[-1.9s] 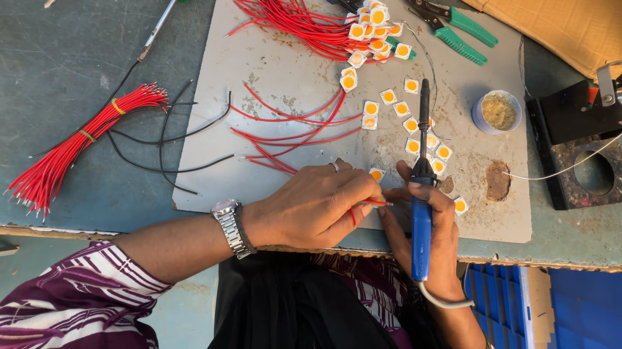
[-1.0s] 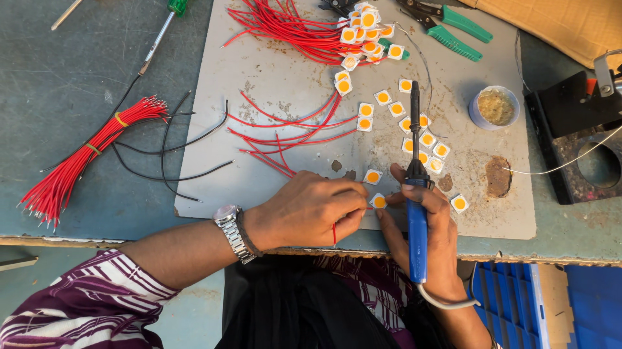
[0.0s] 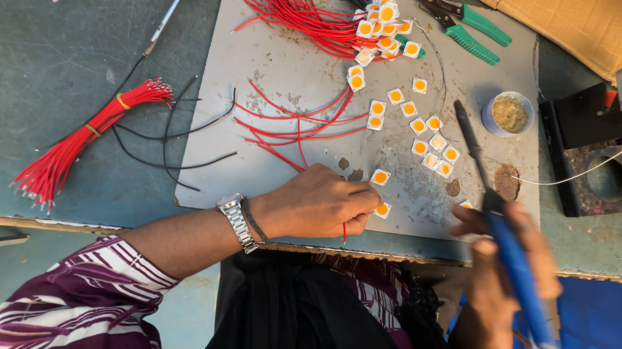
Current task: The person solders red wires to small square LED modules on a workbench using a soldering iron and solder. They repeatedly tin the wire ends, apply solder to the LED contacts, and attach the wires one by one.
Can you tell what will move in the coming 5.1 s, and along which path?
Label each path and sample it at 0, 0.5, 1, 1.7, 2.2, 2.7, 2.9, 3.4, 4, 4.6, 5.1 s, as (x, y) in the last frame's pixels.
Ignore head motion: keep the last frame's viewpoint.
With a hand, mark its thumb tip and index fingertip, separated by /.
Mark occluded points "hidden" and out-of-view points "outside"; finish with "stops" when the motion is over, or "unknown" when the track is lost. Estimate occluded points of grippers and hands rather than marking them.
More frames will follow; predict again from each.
blue soldering iron: (496, 211) (504, 259) (492, 252) (490, 248) (496, 247) (493, 245) (495, 244) (493, 239) (496, 231) (500, 234) (505, 237)
short red wire: (344, 230) (354, 232) stops
left hand: (360, 213)/(364, 209) (362, 220)/(363, 210) (366, 223)/(365, 211) (368, 229)/(367, 211) (368, 225)/(364, 211) (368, 228)/(364, 212) (367, 229)/(363, 214) (364, 225)/(361, 212) (363, 224)/(361, 211) stops
right hand: (485, 240)/(513, 211) (521, 254)/(526, 249) (491, 242)/(500, 234) (487, 239)/(494, 232) (501, 232)/(506, 230) (490, 234)/(497, 228) (495, 234)/(500, 230) (490, 229)/(493, 221) (499, 215)/(494, 213) (510, 224)/(503, 219) (516, 226)/(509, 222)

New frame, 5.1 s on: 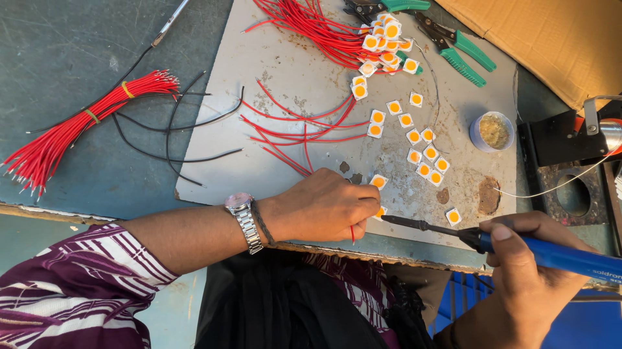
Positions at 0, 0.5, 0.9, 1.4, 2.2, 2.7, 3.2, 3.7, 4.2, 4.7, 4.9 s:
blue soldering iron: (489, 242) (520, 243) (545, 207) (501, 211) (439, 209) (430, 208) (405, 207) (415, 211) (507, 275) (463, 263) (460, 260)
square LED module: (453, 216) (453, 216) (453, 216) (453, 216) (410, 221) (399, 218) (379, 219) stops
short red wire: (352, 233) (351, 232) (351, 230) (305, 167) stops
short red wire: (289, 163) (289, 163) (289, 163) (360, 165) (367, 187) (261, 192) (286, 180) (288, 179) (287, 180) (291, 180) (294, 179)
left hand: (356, 224)/(356, 215) (355, 222)/(357, 215) (357, 220)/(357, 214) (349, 175)/(368, 159) (358, 192)/(355, 189) (363, 217)/(350, 212) (354, 229)/(351, 219) (351, 227)/(355, 216) (350, 229)/(349, 220) (353, 231)/(355, 219) (354, 233)/(358, 218)
right hand: (499, 232)/(492, 229) (545, 237)/(534, 240) (524, 234)/(560, 218) (463, 222)/(491, 211) (406, 233)/(432, 214) (397, 229)/(422, 212) (378, 226)/(397, 207) (398, 229)/(414, 203) (535, 290)/(520, 278) (473, 259)/(474, 250) (469, 256)/(469, 248)

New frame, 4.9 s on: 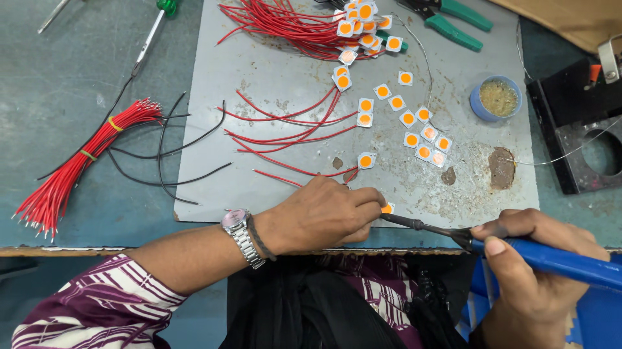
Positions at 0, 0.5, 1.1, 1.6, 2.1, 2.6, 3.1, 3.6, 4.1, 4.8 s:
blue soldering iron: (481, 244) (496, 239) (485, 240) (529, 224) (518, 173) (499, 187) (484, 192) (481, 190) (504, 193) (528, 179)
square LED module: (366, 161) (366, 161) (366, 161) (366, 161) (366, 161) (375, 172) (372, 160) hidden hidden hidden
square LED module: (388, 208) (388, 208) (388, 208) (388, 210) (357, 129) (372, 150) hidden hidden hidden hidden
short red wire: (299, 171) (299, 171) (299, 171) (299, 171) (299, 171) (337, 186) hidden hidden hidden hidden
LED module with red wire: (371, 158) (371, 158) (371, 158) (371, 158) (371, 158) (382, 169) hidden hidden hidden hidden
bunch of LED modules with red wires: (354, 97) (354, 97) (354, 97) (354, 97) (354, 97) (366, 131) (366, 143) (365, 127) (368, 24) (364, 15)
left hand: (365, 228)/(367, 213) (367, 223)/(369, 210) (367, 220)/(368, 211) (368, 220)/(366, 211) (359, 142)/(318, 81) (321, 192)/(308, 171) (329, 172)/(328, 177) (337, 122)/(321, 124) (344, 19)/(337, 0) (398, 66)/(406, 53)
right hand: (491, 239)/(490, 230) (513, 233)/(510, 224) (494, 240)/(491, 228) (559, 224)/(552, 218) (540, 183)/(532, 167) (511, 192)/(504, 179) (501, 197)/(492, 187) (501, 197)/(488, 185) (526, 201)/(512, 184) (556, 199)/(545, 181)

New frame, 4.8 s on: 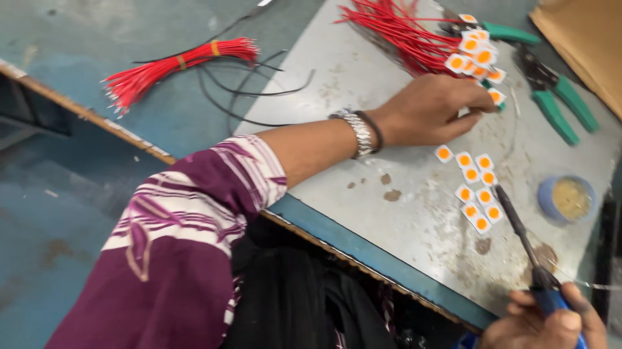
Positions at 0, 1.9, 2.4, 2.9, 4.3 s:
blue soldering iron: (547, 291) hidden hidden hidden (476, 239)
banded bundle of red wires: (180, 63) (180, 63) (180, 63) (180, 63) (218, 72)
loose black wires: (243, 92) (243, 92) (243, 92) (243, 92) (300, 91)
left hand: (474, 119)/(488, 111) (259, 65)/(256, 60) (263, 77)/(253, 71) (264, 66)/(258, 59) (299, 81)/(285, 75)

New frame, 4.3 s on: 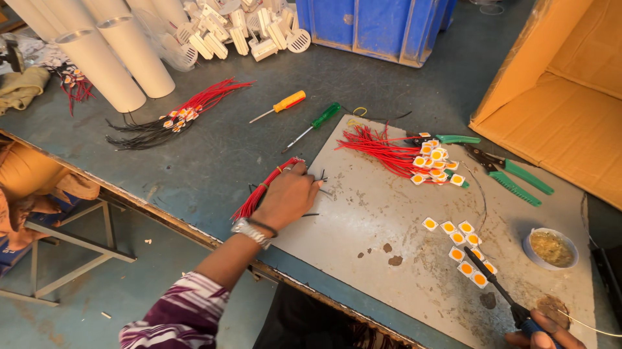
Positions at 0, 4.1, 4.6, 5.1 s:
blue soldering iron: (526, 323) (512, 296) outside outside
banded bundle of red wires: (264, 187) (249, 188) (226, 190) (240, 293)
loose black wires: (319, 189) (333, 178) stops
left hand: (320, 186)/(310, 184) (258, 195)/(248, 172) (249, 206)/(245, 194) (249, 300)/(254, 277)
right hand: (535, 322)/(532, 305) (525, 278)/(524, 272) outside outside

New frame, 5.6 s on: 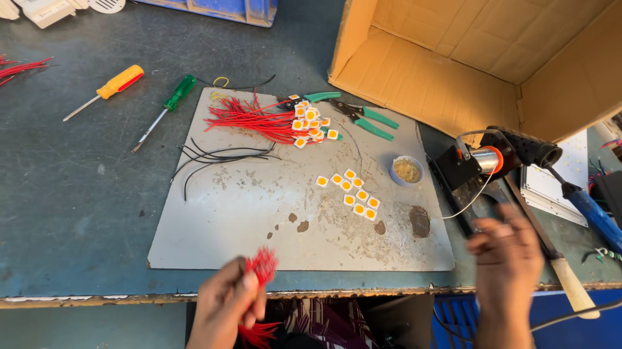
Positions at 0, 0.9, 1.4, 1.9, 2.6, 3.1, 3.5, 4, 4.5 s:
banded bundle of red wires: (257, 296) (288, 268) (288, 271) (290, 275) (297, 272) stops
left hand: (252, 272)/(269, 275) (282, 246)/(301, 236) (284, 250)/(300, 234) (286, 252)/(300, 233) (294, 258)/(307, 237) stops
right hand: (501, 230)/(501, 214) (298, 262)/(307, 249) (299, 257)/(301, 247) (299, 257)/(301, 252) (304, 258)/(307, 261) stops

